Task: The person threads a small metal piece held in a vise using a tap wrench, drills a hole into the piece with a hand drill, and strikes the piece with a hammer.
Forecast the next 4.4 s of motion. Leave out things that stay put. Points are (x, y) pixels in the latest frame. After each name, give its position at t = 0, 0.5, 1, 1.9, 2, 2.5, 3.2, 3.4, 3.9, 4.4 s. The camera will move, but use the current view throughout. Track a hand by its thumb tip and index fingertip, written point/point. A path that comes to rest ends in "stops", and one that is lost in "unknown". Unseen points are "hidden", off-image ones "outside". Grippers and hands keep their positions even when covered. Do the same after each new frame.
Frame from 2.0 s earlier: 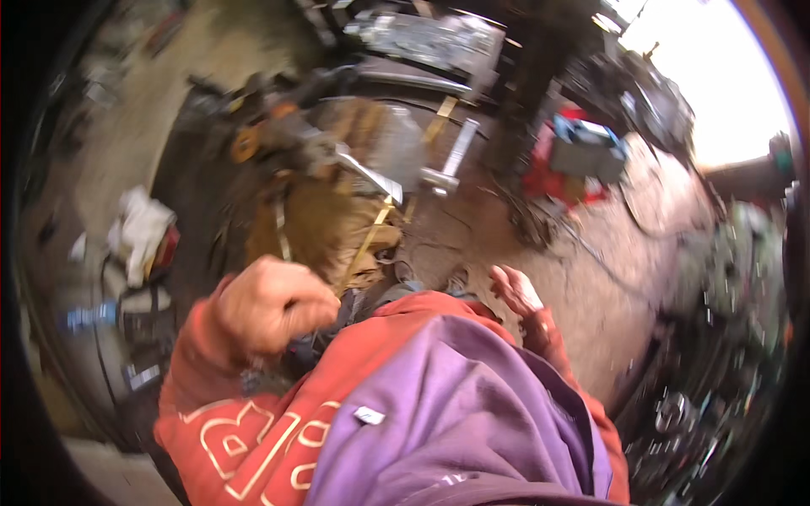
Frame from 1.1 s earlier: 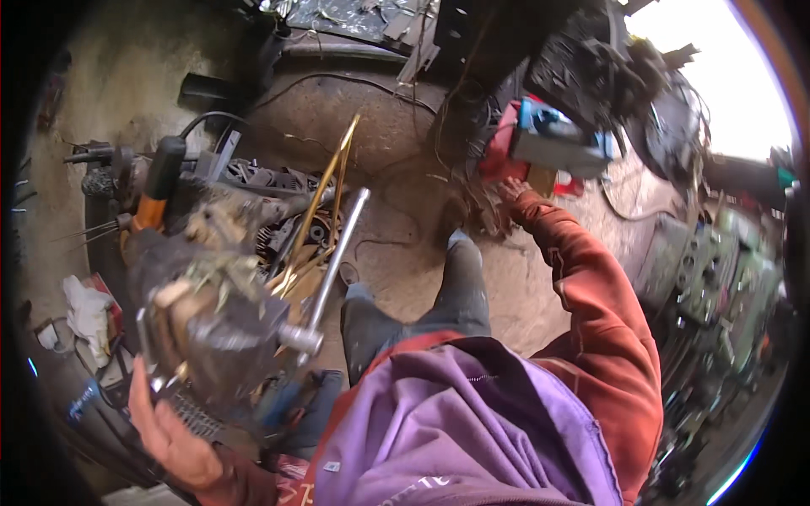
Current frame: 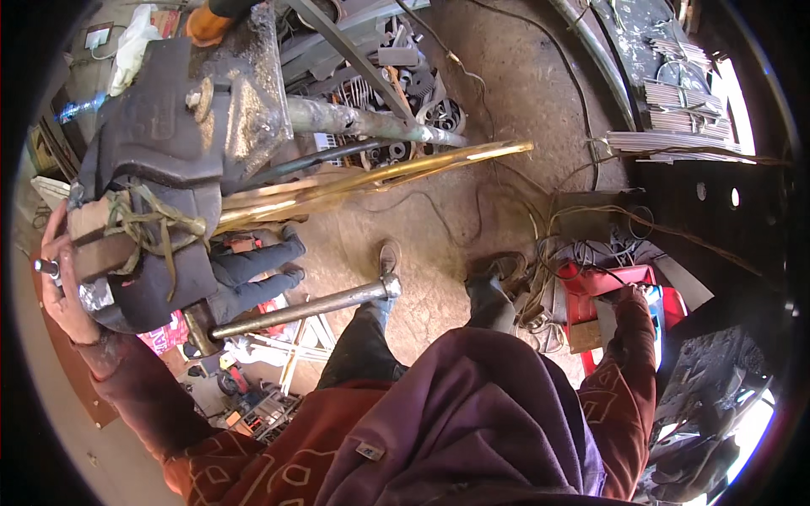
steel tap wrench: (48, 268) (67, 252) (65, 269) (68, 272) (69, 272) (48, 287) (45, 316) (54, 328) (124, 111) (100, 202)
left hand: (65, 248)/(72, 238) (82, 248)/(79, 217) (109, 301)/(90, 282) (80, 285)/(90, 259) (84, 207)/(92, 193) (82, 259)/(79, 224) (114, 431)/(106, 411) (66, 316)/(64, 300) (122, 114)/(127, 92) (88, 199)/(115, 182)
right hand: (609, 295)/(621, 284) (590, 285)/(602, 278) (568, 291)/(587, 276) (191, 331)/(153, 309) (183, 336)/(143, 322) (196, 353)/(164, 347) (213, 367)/(193, 367) (181, 370)/(153, 370) (145, 340)/(126, 331) (165, 296)/(123, 246)

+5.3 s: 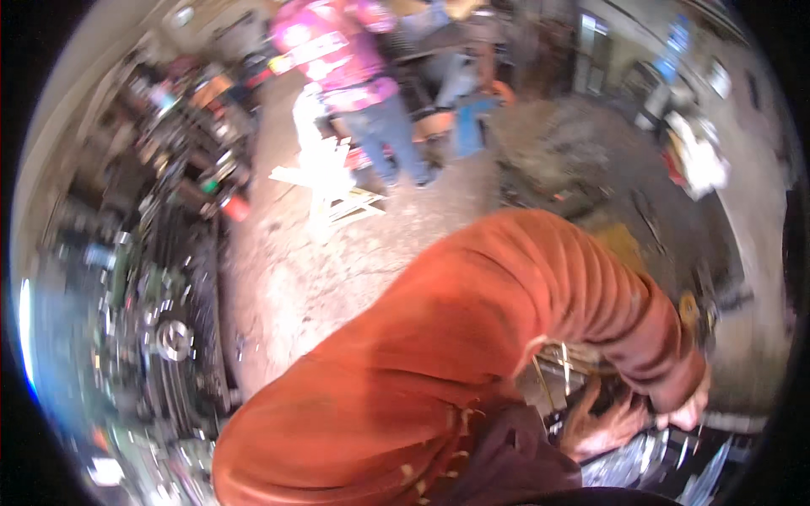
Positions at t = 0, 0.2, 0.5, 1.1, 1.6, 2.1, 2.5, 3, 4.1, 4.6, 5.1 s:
steel tap wrench: (653, 396) (655, 394) (658, 391) (656, 397) (655, 402) (658, 422) (649, 407) (660, 414) stops
left hand: (660, 427)/(673, 416) (657, 398)/(666, 381) (623, 389)/(624, 371) (650, 417)/(654, 407) (606, 423)/(602, 407) (632, 415)/(635, 408) (650, 396)/(669, 373) (431, 256)/(433, 244) (402, 189)/(398, 206) (412, 149)/(407, 170) (396, 162)/(387, 178)
right hand: (601, 380)/(637, 382) (594, 372)/(634, 372) (594, 379)/(634, 380) (591, 390)/(629, 392) (588, 389)/(629, 388) (588, 388)/(625, 394) (592, 396)/(626, 396) (508, 362)/(517, 364) (463, 115)/(470, 108) (461, 107)/(465, 103) (605, 69)/(598, 78)

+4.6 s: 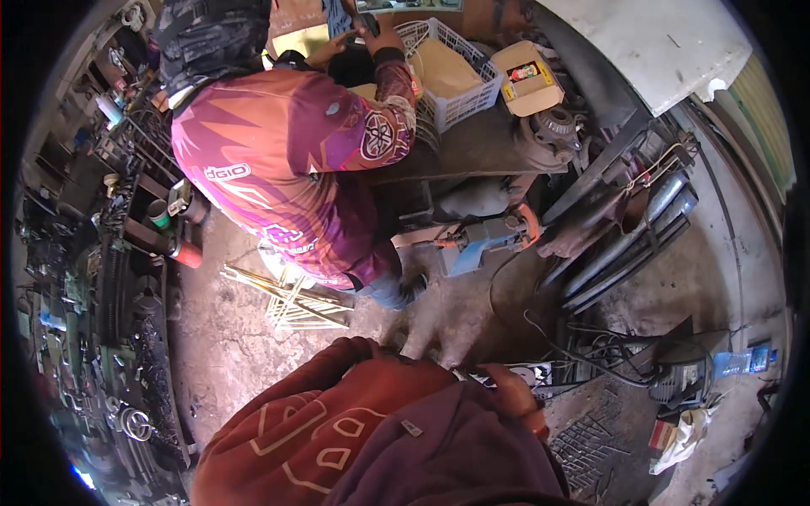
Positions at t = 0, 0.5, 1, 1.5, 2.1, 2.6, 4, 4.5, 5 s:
left hand: (392, 344)/(381, 359) (370, 342)/(355, 347) (375, 351)/(367, 341) (383, 357)/(375, 342) outside outside outside outside outside
right hand: (474, 390)/(482, 370) (665, 331)/(650, 318) (454, 382)/(457, 371) (438, 450)/(449, 441) outside outside outside stops

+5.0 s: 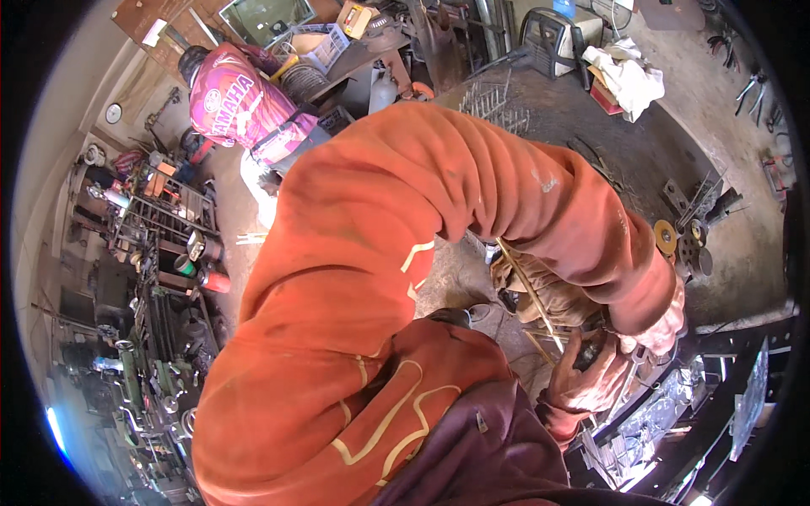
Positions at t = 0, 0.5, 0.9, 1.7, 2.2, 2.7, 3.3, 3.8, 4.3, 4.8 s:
steel tap wrench: (637, 361) (621, 355) (608, 350) (616, 359) (640, 369) (642, 341) (642, 341) (642, 341) (639, 373) (624, 355)
left hand: (622, 345)/(641, 342) (612, 346)/(625, 345) (602, 334)/(628, 335) (637, 351)/(641, 345) (629, 354)/(636, 340) (601, 137)/(602, 98) (489, 86)/(476, 57) (625, 57)/(627, 36) (632, 364)/(638, 350) (637, 345)/(663, 348)
right hand: (577, 331)/(612, 331) (568, 334)/(611, 327) (567, 331)/(603, 329) (576, 330)/(608, 328) (581, 329)/(620, 331) (572, 332)/(609, 324) (577, 336)/(610, 330) (589, 341)/(609, 341) (607, 352)/(620, 351) (615, 350)/(633, 352)

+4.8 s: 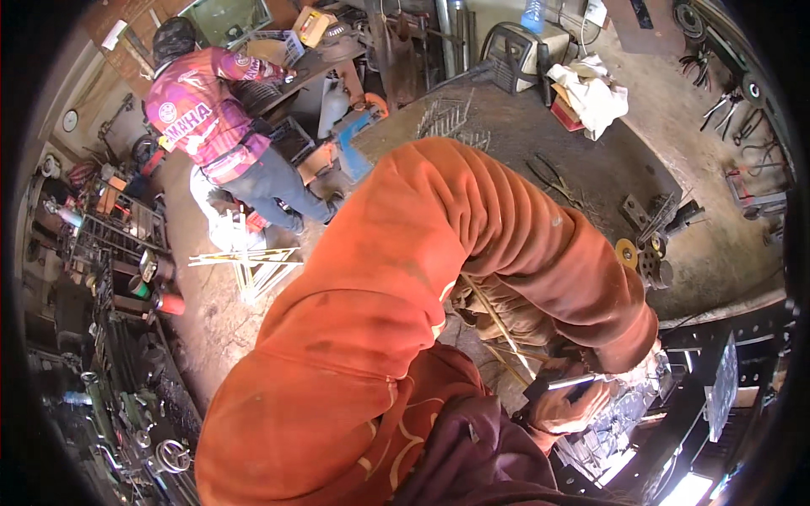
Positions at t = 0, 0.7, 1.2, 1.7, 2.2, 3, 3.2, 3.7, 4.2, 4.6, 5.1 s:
steel tap wrench: (592, 377) (619, 386) (634, 375) (601, 369) (599, 379) (590, 367) (585, 366) (599, 374) (625, 355) (595, 361) (592, 367)
left hand: (604, 366)/(629, 365) (600, 365)/(602, 358) (601, 382)/(611, 365) (611, 347)/(639, 338) (600, 364)/(606, 357) (603, 370)/(594, 353) (598, 365)/(628, 347) (591, 365)/(616, 354) (612, 362)/(602, 344) (616, 366)/(603, 351) (600, 364)/(618, 359)

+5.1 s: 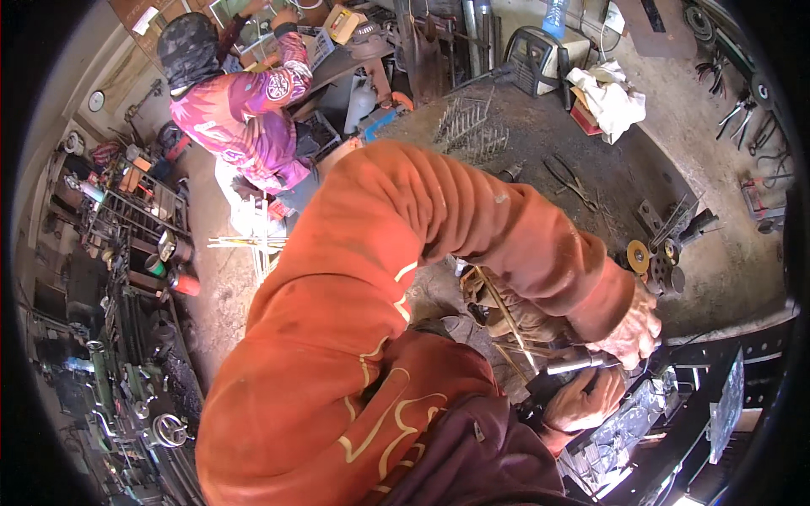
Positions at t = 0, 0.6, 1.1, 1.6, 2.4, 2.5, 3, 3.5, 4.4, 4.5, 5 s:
steel tap wrench: (597, 361) (641, 362) (579, 241) (551, 255) stops
brass rod frame: (513, 326) (513, 326) (513, 326) (513, 326) (511, 323) (511, 324) (504, 324) (496, 310) (478, 297) (459, 302) (430, 334)
steel vise handle: hidden hidden hidden (513, 423) (548, 445) (539, 417) (529, 414) stops
left hand: (606, 357)/(625, 354) (618, 372)/(616, 345) (582, 261)/(572, 250) (549, 272)/(556, 268) (521, 352)/(522, 345) (524, 353)/(523, 351) (506, 329)/(511, 324) (496, 310)/(491, 306) (480, 294)/(475, 287) (463, 297)/(459, 289) (425, 333)/(428, 329)
right hand: (595, 365)/(603, 363) (595, 359)/(603, 356) (582, 376)/(602, 375) (560, 431)/(574, 441) (598, 474)/(589, 460) (557, 424)/(550, 406) (432, 368)/(451, 364) (428, 382)/(451, 380) (453, 421)/(473, 407) (460, 425)/(474, 414) (449, 374)/(458, 360)

